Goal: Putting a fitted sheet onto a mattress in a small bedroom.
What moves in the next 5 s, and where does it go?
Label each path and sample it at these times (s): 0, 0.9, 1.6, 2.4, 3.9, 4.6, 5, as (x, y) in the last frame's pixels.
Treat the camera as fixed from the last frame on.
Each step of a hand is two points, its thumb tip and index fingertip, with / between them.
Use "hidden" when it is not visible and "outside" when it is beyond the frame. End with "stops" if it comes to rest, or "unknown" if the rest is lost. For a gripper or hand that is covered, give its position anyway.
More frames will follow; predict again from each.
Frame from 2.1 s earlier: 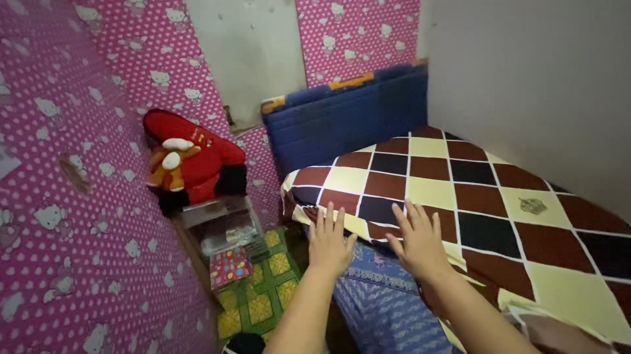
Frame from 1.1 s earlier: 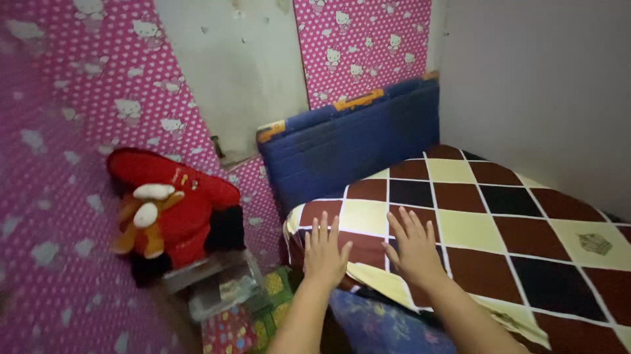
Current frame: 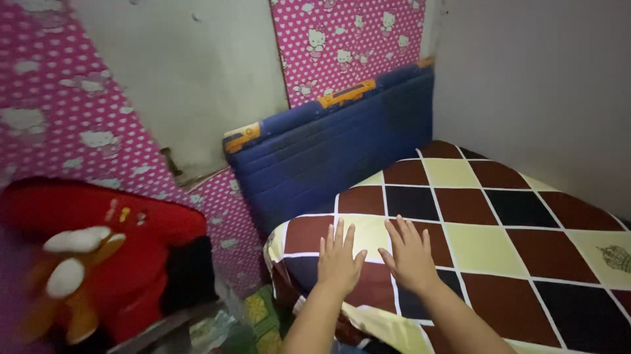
checkered fitted sheet: (463, 246) (463, 246) (463, 246) (463, 246) (463, 246) (436, 232) (420, 234)
left hand: (365, 252)/(351, 225) (367, 234)/(365, 227) (366, 203)/(364, 194) (379, 222)/(377, 210) (393, 285)/(379, 267) (345, 283)/(346, 294) (358, 298)/(355, 307)
right hand: (381, 251)/(389, 221) (376, 248)/(387, 235) (381, 233)/(389, 221) (383, 235)/(389, 222) (413, 304)/(426, 287) (417, 284)/(417, 281) (377, 326)/(383, 295)

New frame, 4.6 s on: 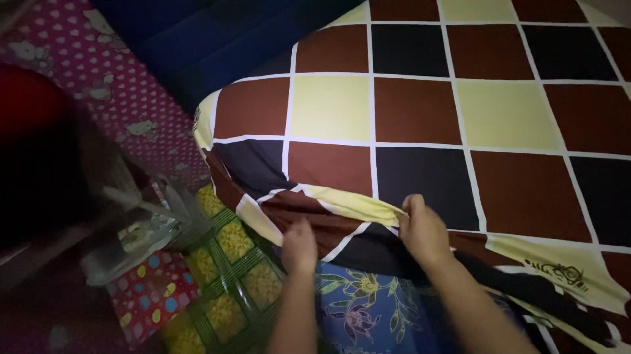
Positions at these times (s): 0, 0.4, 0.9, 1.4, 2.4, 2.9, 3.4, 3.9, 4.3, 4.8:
checkered fitted sheet: (434, 143) (409, 146) (395, 151) (387, 152) (372, 167) (442, 156) (442, 156) (442, 156) (442, 156) (517, 213)
left hand: (303, 217)/(306, 228) (321, 231)/(318, 239) (303, 249)/(309, 226) (293, 283)/(289, 269) (289, 224)/(277, 209) (343, 249)/(326, 220) (376, 267)/(363, 238) (402, 282)/(388, 252) (405, 281)/(390, 251) (418, 309)/(417, 297)
right hand: (400, 217)/(399, 212) (345, 274)/(353, 235) (336, 254)/(340, 237) (332, 302)/(324, 289) (312, 258)/(311, 232) (394, 281)/(407, 252) (398, 279)/(416, 250) (441, 315)/(447, 283) outside/(461, 307) (514, 327)/(512, 319)

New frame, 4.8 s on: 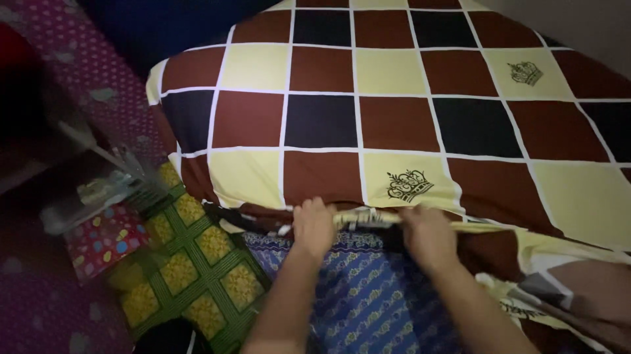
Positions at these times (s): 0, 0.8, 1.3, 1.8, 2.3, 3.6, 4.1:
checkered fitted sheet: (394, 128) (402, 135) (390, 151) (385, 162) (385, 170) (360, 175) (364, 174)
left hand: (330, 223)/(331, 216) (348, 238)/(345, 224) (321, 273)/(323, 257) (310, 284)/(315, 274) (312, 317)/(304, 301) (279, 264)/(256, 258) (298, 270)/(276, 254)
right hand: (404, 224)/(403, 218) (404, 255)/(413, 224) (373, 310)/(378, 252) (365, 309)/(366, 278) (363, 339)/(351, 312) (318, 309)/(314, 273) (320, 304)/(314, 269)

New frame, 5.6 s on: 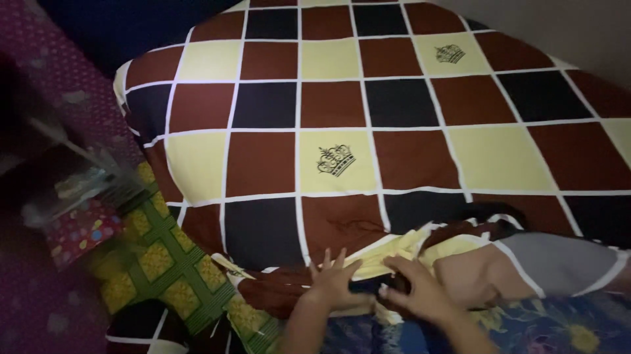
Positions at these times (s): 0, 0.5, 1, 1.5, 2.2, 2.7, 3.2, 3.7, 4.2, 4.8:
checkered fitted sheet: (380, 148) (390, 159) (383, 164) (383, 169) (399, 204) (402, 219) (407, 228) (401, 237) (399, 226) (396, 236)
left hand: (374, 303)/(361, 260) (362, 250)/(364, 261) (396, 299)/(352, 242) (370, 317)/(371, 315) outside outside/(354, 353) (345, 344)/(341, 347) outside outside outside
right hand: (384, 294)/(384, 261) (443, 267)/(462, 239) (436, 275)/(435, 263) outside/(383, 287) outside outside outside outside outside outside

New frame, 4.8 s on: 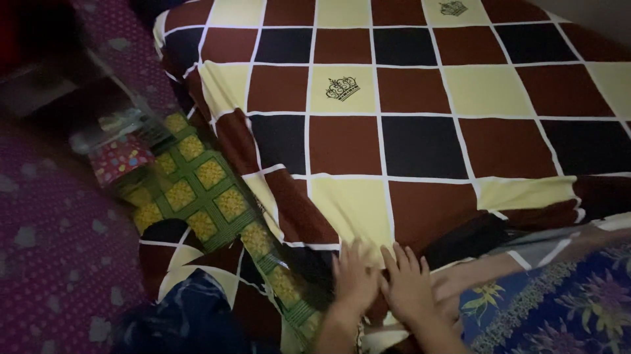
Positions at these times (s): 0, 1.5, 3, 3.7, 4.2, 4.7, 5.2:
checkered fitted sheet: (394, 123) (491, 196) (506, 230) (507, 235) (507, 235) (514, 237) (527, 231)
left hand: (371, 261)/(358, 244) outside outside outside (439, 345)/(433, 352) outside outside/(467, 342)
right hand: (379, 273)/(386, 246) outside/(488, 351) outside outside outside outside outside

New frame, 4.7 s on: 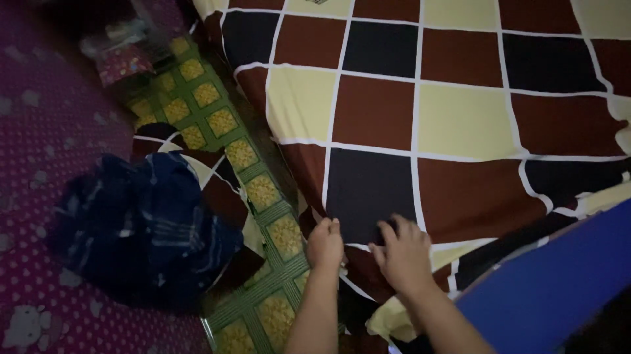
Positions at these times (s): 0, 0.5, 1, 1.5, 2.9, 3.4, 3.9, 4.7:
checkered fitted sheet: (414, 118) (425, 113) (425, 113) (418, 117) (428, 126) (427, 129) (424, 131) (449, 147)
left hand: (336, 220)/(338, 233) (374, 226)/(364, 203) (423, 308)/(406, 265) (413, 302)/(416, 291) (435, 345)/(426, 332) (386, 346)/(387, 327) outside/(392, 337) (342, 266)/(346, 275)
right hand: (373, 251)/(379, 238) (378, 259)/(387, 228) (421, 274)/(417, 251) (466, 282)/(474, 271) (467, 302)/(457, 304) (459, 310)/(445, 306) (438, 319)/(461, 328) (409, 288)/(412, 254)

